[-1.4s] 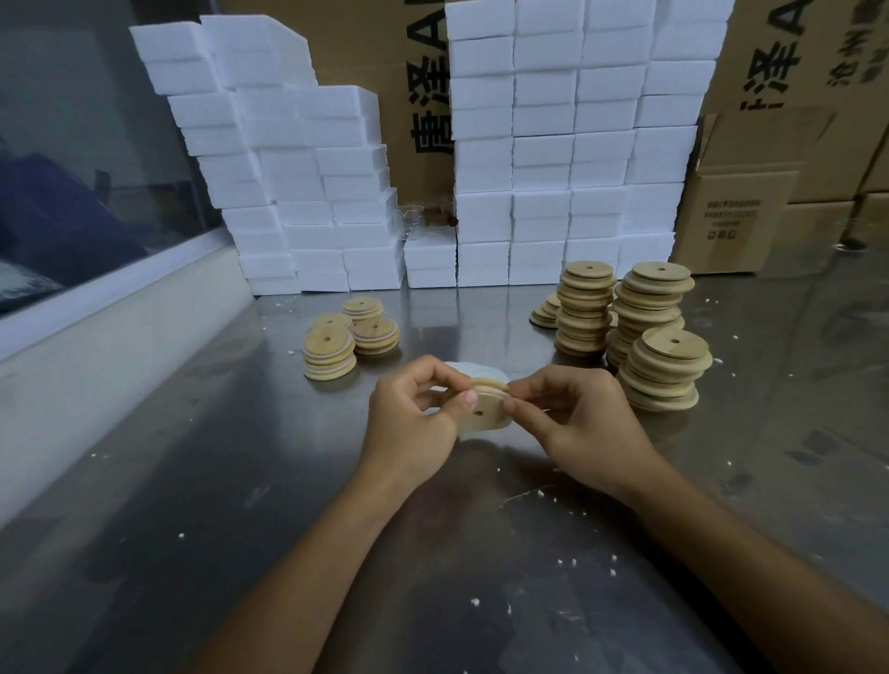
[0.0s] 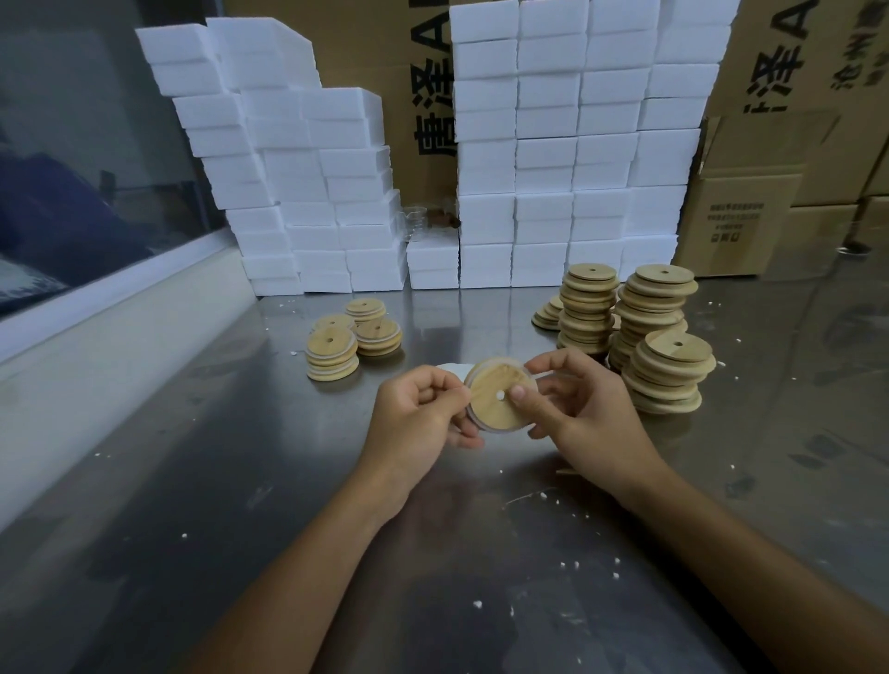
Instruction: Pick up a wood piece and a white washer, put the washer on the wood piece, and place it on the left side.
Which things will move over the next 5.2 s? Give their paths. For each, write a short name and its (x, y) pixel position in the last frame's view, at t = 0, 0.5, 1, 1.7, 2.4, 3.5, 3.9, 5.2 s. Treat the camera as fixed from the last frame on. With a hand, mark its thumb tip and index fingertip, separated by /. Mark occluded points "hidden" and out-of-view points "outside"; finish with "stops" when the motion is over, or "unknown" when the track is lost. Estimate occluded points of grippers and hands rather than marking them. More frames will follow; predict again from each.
round wooden disc with hole: (499, 395) (436, 347) (392, 316) (377, 320) stops
round wooden disc with hole: (679, 347) (679, 347) (679, 347) (679, 347) (674, 351) (570, 368) (533, 395) (507, 406)
white ring washer: (496, 397) (433, 352) hidden hidden hidden hidden hidden hidden
white ring washer: hidden hidden hidden hidden (457, 399) (474, 388) (513, 398) (506, 406)
left hand: (460, 393)/(465, 401) (409, 369)/(417, 377) (389, 332)/(391, 330) (386, 357)/(393, 353) (499, 413)/(490, 403) (443, 361)/(456, 374) (483, 370)/(492, 389) (488, 385)/(494, 385)
right hand: (512, 392)/(525, 378) (540, 364)/(548, 372) (533, 369)/(544, 382) (568, 347)/(576, 355) (631, 361)/(645, 337) (556, 353)/(547, 356) (519, 376)/(518, 386) (515, 394)/(522, 387)

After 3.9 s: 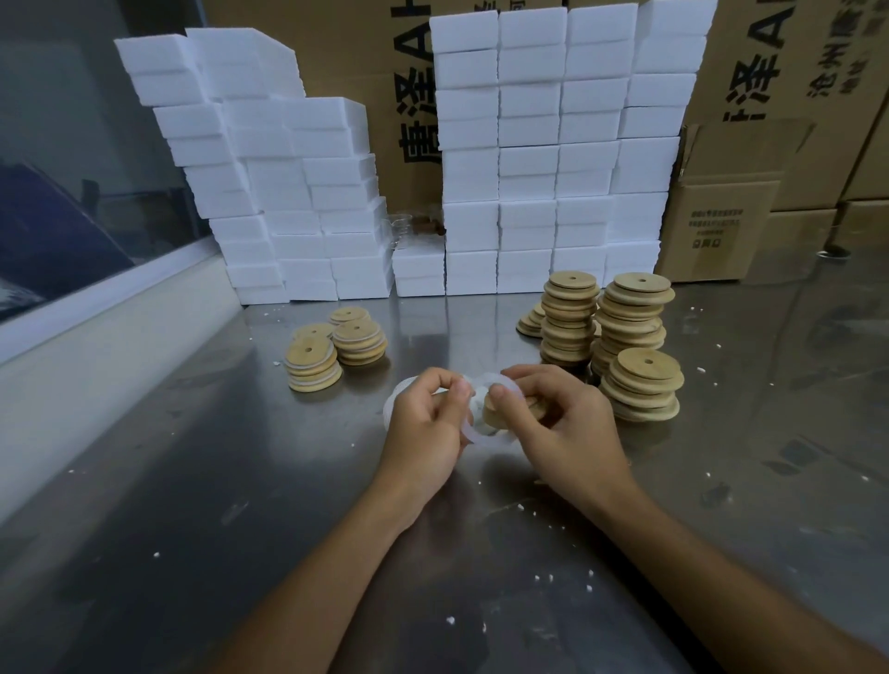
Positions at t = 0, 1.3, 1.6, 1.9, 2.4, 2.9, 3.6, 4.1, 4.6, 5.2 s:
round wooden disc with hole: (508, 407) (484, 418) (483, 419) (482, 420) (479, 421) (478, 420) (476, 418) (474, 421) (472, 418) (476, 413)
white ring washer: (490, 409) (484, 416) (483, 418) (483, 417) (482, 422) (478, 424) (475, 422) (473, 425) (472, 424) (477, 417)
left hand: (462, 380)/(470, 400) (467, 396)/(472, 396) (467, 395)/(473, 400) (465, 396)/(470, 398) (458, 394)/(462, 400) (450, 398)/(450, 403) (442, 411)/(447, 420) (463, 405)/(459, 406) (452, 405)/(449, 409) (458, 402)/(456, 401)
right hand: (495, 387)/(495, 397) (493, 404)/(500, 398) (498, 407)/(502, 404) (502, 399)/(500, 402) (498, 404)/(499, 406) (496, 409)/(497, 407) (499, 411)/(496, 403) (492, 411)/(491, 403) (493, 417)/(499, 416) (498, 409)/(500, 407)

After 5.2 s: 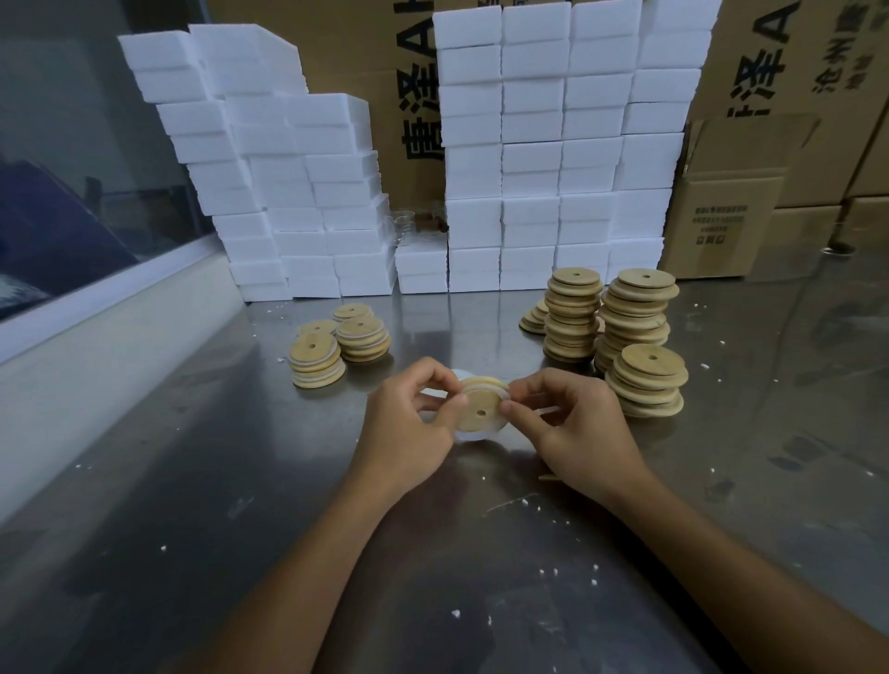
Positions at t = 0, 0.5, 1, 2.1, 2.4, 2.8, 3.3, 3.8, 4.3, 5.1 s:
right hand: (502, 405)/(504, 402) (507, 409)/(506, 406) (504, 408)/(504, 408) (493, 418)/(496, 417) (497, 419)/(500, 422) (500, 416)/(502, 419) (501, 413)/(495, 406) (500, 411)/(499, 409) (507, 416)/(510, 419) (503, 407)/(501, 402)

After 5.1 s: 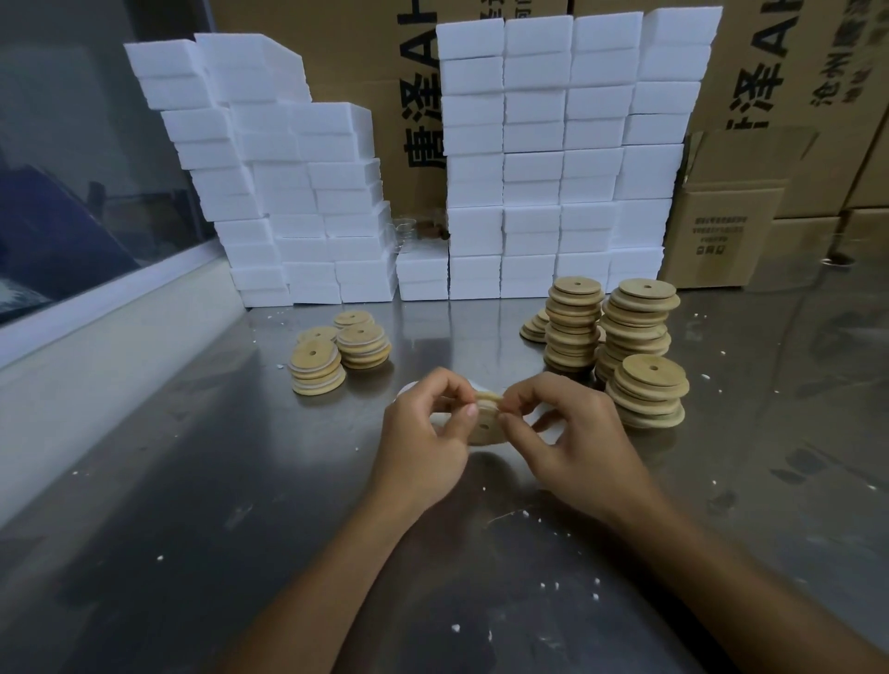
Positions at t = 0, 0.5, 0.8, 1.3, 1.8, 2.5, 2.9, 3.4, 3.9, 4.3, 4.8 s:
round wooden disc with hole: (483, 421) (479, 409) (484, 404) (312, 333) stops
round wooden disc with hole: (653, 371) (653, 371) (653, 371) (653, 371) (653, 371) (653, 371) (653, 371) (653, 371) (653, 371) (636, 368) (558, 390)
white ring washer: (483, 418) (479, 407) (481, 408) (311, 336) hidden hidden hidden hidden hidden hidden hidden
white ring washer: hidden hidden hidden hidden hidden hidden hidden hidden hidden (440, 407) (465, 400)
left hand: (469, 405)/(474, 402) (450, 397)/(452, 398) (449, 398)/(451, 404) (296, 356)/(297, 365) (292, 337)/(296, 328) (311, 338)/(291, 338) (321, 340)/(312, 342) (438, 384)/(426, 396) (485, 417)/(480, 418) (456, 404)/(460, 412) (440, 395)/(455, 378)
right hand: (504, 417)/(502, 412) (500, 409)/(511, 405) (507, 400)/(514, 393) (518, 403)/(518, 402) (512, 407)/(513, 405) (511, 409)/(509, 408) (513, 410)/(511, 407) (520, 403)/(519, 402) (585, 378)/(596, 353) (607, 378)/(616, 362) (523, 402)/(540, 376)

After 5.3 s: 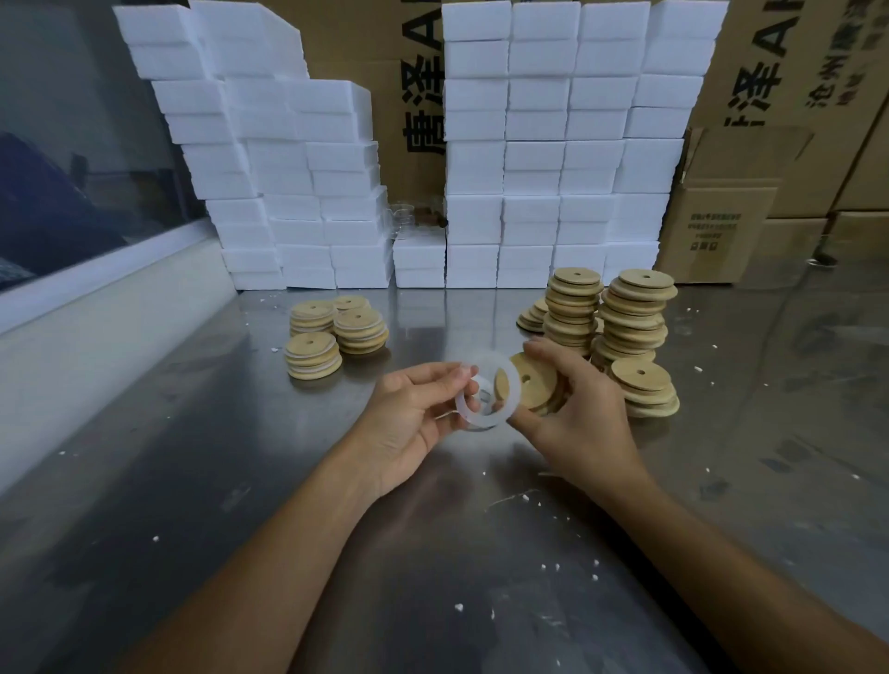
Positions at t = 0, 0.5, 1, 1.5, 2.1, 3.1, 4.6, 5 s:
round wooden disc with hole: (526, 381) (499, 395) (492, 406) (493, 407) (489, 408) (479, 408) (487, 413) (482, 407)
white ring washer: (488, 389) (484, 408) (490, 411) (491, 408) (489, 411) (480, 412) (488, 414) (484, 406)
left hand: (471, 378)/(482, 374) (473, 380)/(469, 385) (486, 381)/(485, 386) (481, 380)/(481, 386) (477, 383)/(479, 391) (479, 385)/(477, 387) (488, 394)/(483, 397) (471, 388)/(472, 394)
right hand: (493, 408)/(523, 343) (473, 435)/(486, 365) (499, 397)/(501, 383) (503, 397)/(508, 389) (510, 402)/(511, 401) stops

